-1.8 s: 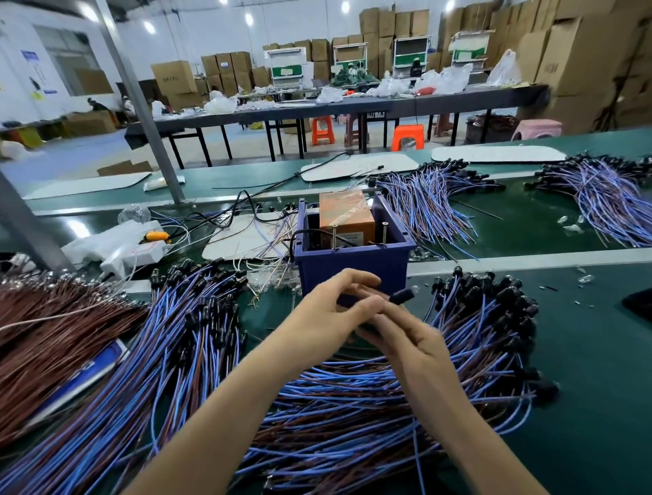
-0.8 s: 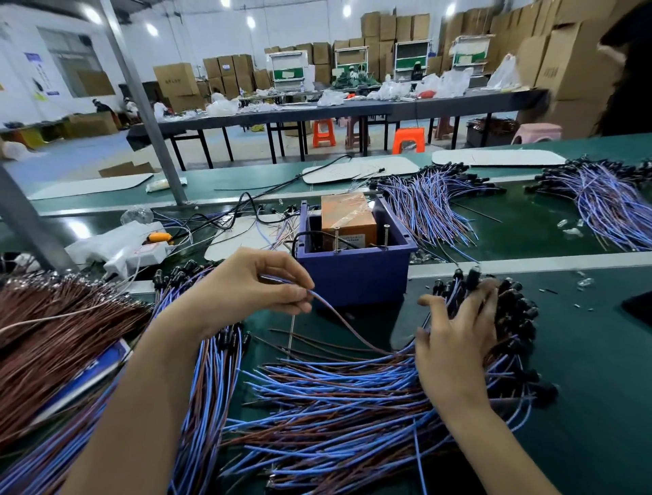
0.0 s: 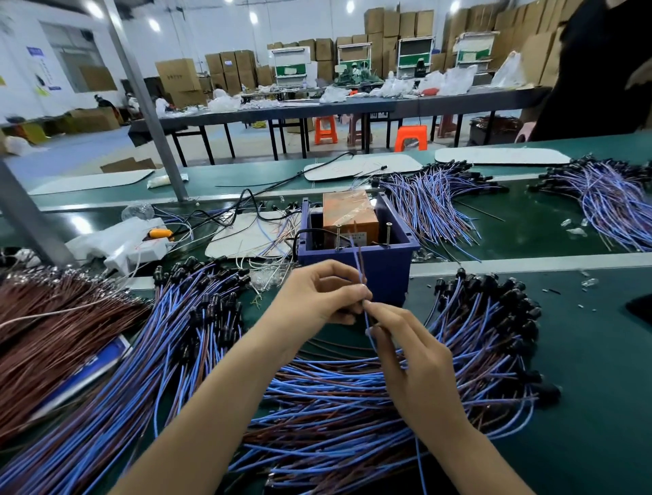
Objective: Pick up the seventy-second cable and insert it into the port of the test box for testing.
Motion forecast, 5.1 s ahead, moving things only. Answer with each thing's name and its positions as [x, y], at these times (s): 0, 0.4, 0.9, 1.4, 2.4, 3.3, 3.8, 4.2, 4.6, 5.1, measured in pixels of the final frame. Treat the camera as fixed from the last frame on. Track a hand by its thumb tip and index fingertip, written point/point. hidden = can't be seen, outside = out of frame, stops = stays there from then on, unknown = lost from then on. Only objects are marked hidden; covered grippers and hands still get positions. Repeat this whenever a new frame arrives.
blue and brown cable with black lamp socket: [377, 350] [402, 343] [398, 346] [398, 347] [402, 349] hidden hidden hidden hidden hidden
blue and brown cable with black lamp socket: hidden hidden hidden hidden hidden hidden [331, 353] [411, 316] [382, 353] [366, 353]
left hand: [365, 291]/[363, 283] [371, 298]/[358, 295] [347, 287]/[352, 277] [349, 300]/[362, 278] [360, 307]/[371, 286] [240, 293]/[244, 282] [368, 306]/[383, 289] [349, 323]/[367, 330] [285, 303]/[294, 296] [346, 276]/[348, 266]
right hand: [375, 326]/[364, 298] [382, 322]/[371, 306] [413, 315]/[402, 291] [419, 319]/[417, 285] [444, 313]/[438, 285] [360, 357]/[344, 361] [348, 344]/[330, 326] [441, 294]/[500, 273] [440, 332]/[457, 285] [365, 329]/[354, 302]

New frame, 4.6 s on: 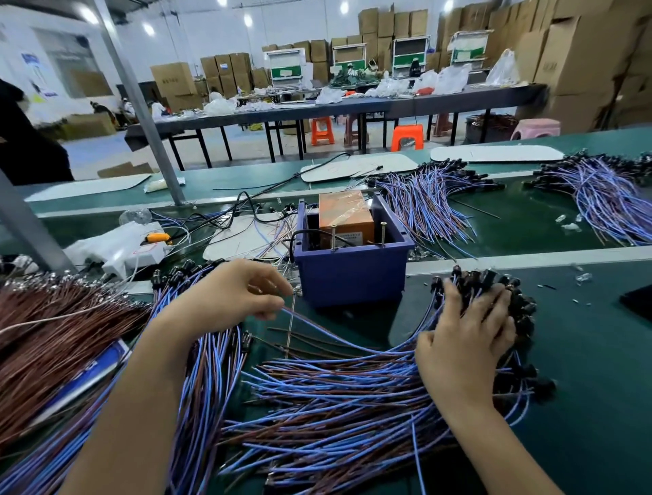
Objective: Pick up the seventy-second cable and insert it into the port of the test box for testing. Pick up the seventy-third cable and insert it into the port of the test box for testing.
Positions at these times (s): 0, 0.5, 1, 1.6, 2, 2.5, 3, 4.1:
blue and brown cable with black lamp socket: [379, 351] [362, 351] [369, 351] [387, 352] [390, 356] [388, 355] [389, 354] hidden
left hand: [282, 304]/[291, 297] [341, 275]/[343, 265] [365, 290]/[368, 289] [336, 286]/[345, 275] [339, 285]/[342, 277] [339, 284]/[340, 276] [336, 284]/[335, 276] [244, 322]/[247, 306]
right hand: [436, 329]/[452, 282] [361, 327]/[349, 301] [369, 328]/[355, 304] [397, 316]/[390, 290] [390, 318]/[383, 286] [398, 315]/[383, 285] [399, 313]/[383, 285] [343, 356]/[331, 350]

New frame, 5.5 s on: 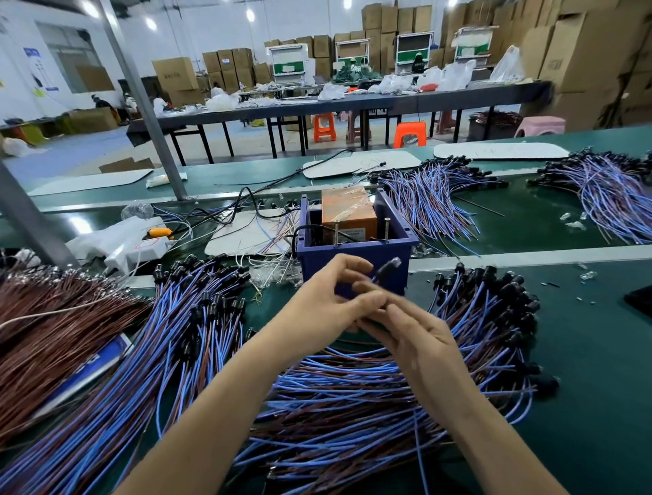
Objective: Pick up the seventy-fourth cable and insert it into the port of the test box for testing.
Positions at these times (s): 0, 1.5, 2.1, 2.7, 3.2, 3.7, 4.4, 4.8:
blue and brown cable with black lamp socket: [331, 337] [362, 347] [366, 351] [404, 335] stops
left hand: [380, 294]/[378, 273] [354, 274]/[362, 274] [332, 266]/[329, 262] [350, 291]/[359, 267] [357, 292]/[366, 265] [358, 293]/[369, 267] [356, 295]/[367, 270] [353, 290]/[365, 267]
right hand: [387, 304]/[360, 284] [361, 326]/[345, 298] [334, 392]/[326, 389] [415, 308]/[404, 293] [402, 314]/[386, 302] [411, 314]/[394, 301] [423, 310]/[411, 299] [414, 312]/[405, 299]

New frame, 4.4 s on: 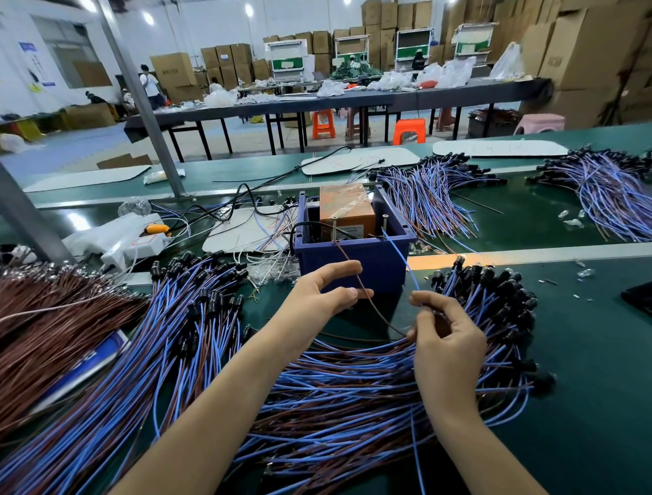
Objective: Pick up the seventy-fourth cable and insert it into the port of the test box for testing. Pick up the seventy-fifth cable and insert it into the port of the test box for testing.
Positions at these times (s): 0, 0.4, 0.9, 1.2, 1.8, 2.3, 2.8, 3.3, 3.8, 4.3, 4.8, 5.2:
blue and brown cable with black lamp socket: hidden hidden hidden hidden [346, 337] [385, 349] [404, 338] [385, 326] [385, 340] [390, 340] [389, 342] [393, 329]
left hand: [354, 292]/[365, 267] [350, 287]/[363, 264] [238, 277]/[248, 270] [241, 307]/[247, 293] [377, 308]/[373, 261] [273, 308]/[275, 314] [411, 350]/[413, 316] [285, 301]/[288, 301] [331, 264]/[341, 262] [364, 280]/[355, 278] [357, 283]/[361, 274] [354, 283]/[348, 259]
right hand: [421, 308]/[408, 297] [412, 309]/[403, 297] [343, 343]/[344, 340] [346, 342]/[344, 341] [383, 304]/[370, 292] [475, 303]/[470, 283] [442, 291]/[449, 268] [464, 303]/[457, 273] [412, 309]/[412, 300] [361, 320]/[352, 310] [396, 305]/[388, 290] [389, 311]/[395, 269]

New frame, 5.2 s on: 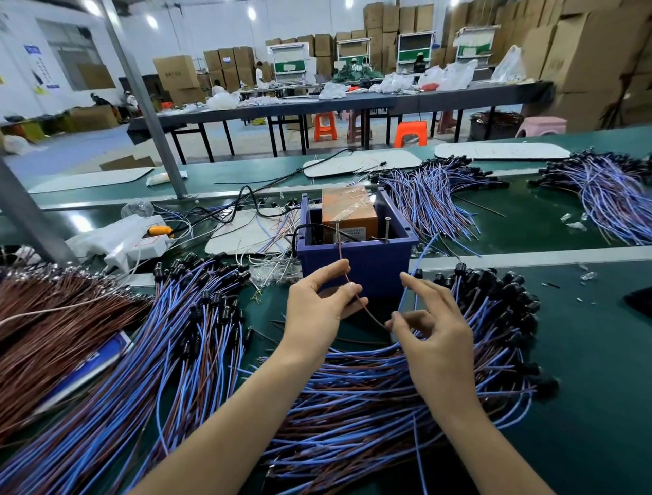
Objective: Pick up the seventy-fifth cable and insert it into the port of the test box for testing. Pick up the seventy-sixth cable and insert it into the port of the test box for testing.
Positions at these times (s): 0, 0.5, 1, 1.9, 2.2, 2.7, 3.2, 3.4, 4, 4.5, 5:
blue and brown cable with black lamp socket: hidden hidden hidden hidden hidden hidden [309, 346] [324, 352] [388, 327] [391, 329] [403, 343]
left hand: [356, 286]/[351, 261] [359, 288]/[347, 261] [358, 288]/[347, 261] [350, 282]/[347, 263] [326, 262]/[345, 263] [256, 339]/[248, 323] [336, 292]/[334, 283] [367, 285]/[367, 257] [296, 302]/[301, 302] [325, 274]/[334, 268] [371, 282]/[381, 278]
right hand: [392, 313]/[398, 271] [401, 316]/[388, 283] [406, 315]/[392, 283] [407, 316]/[389, 284] [393, 326]/[372, 284] [356, 350]/[345, 353] [341, 350]/[317, 344] [361, 327]/[338, 310] [457, 309]/[475, 272] [379, 309]/[377, 271] [385, 312]/[365, 297]

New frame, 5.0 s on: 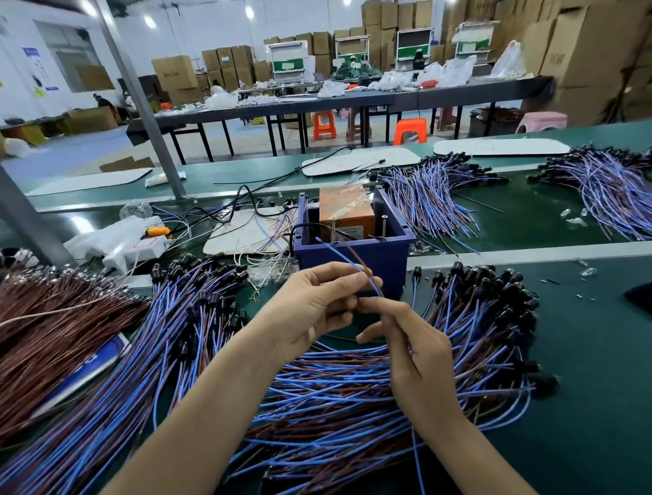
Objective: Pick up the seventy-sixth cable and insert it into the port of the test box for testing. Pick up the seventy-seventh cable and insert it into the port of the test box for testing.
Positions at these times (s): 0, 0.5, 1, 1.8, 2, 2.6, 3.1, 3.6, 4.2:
blue and brown cable with black lamp socket: [399, 342] [393, 362] [395, 361] [396, 361] [397, 362] [397, 361] [371, 361] hidden hidden
left hand: [367, 281]/[377, 278] [342, 278]/[353, 274] [339, 277]/[339, 272] [347, 286]/[350, 268] [348, 285]/[351, 266] [347, 285]/[352, 264] [279, 237]/[290, 255] [241, 314]/[238, 302] [371, 301]/[373, 275]
right hand: [381, 311]/[361, 297] [406, 305]/[403, 265] [409, 301]/[401, 264] [409, 301]/[399, 262] [408, 299]/[400, 263] [405, 300]/[398, 261] [356, 339]/[335, 327] [338, 357]/[325, 354] [348, 325]/[321, 322]

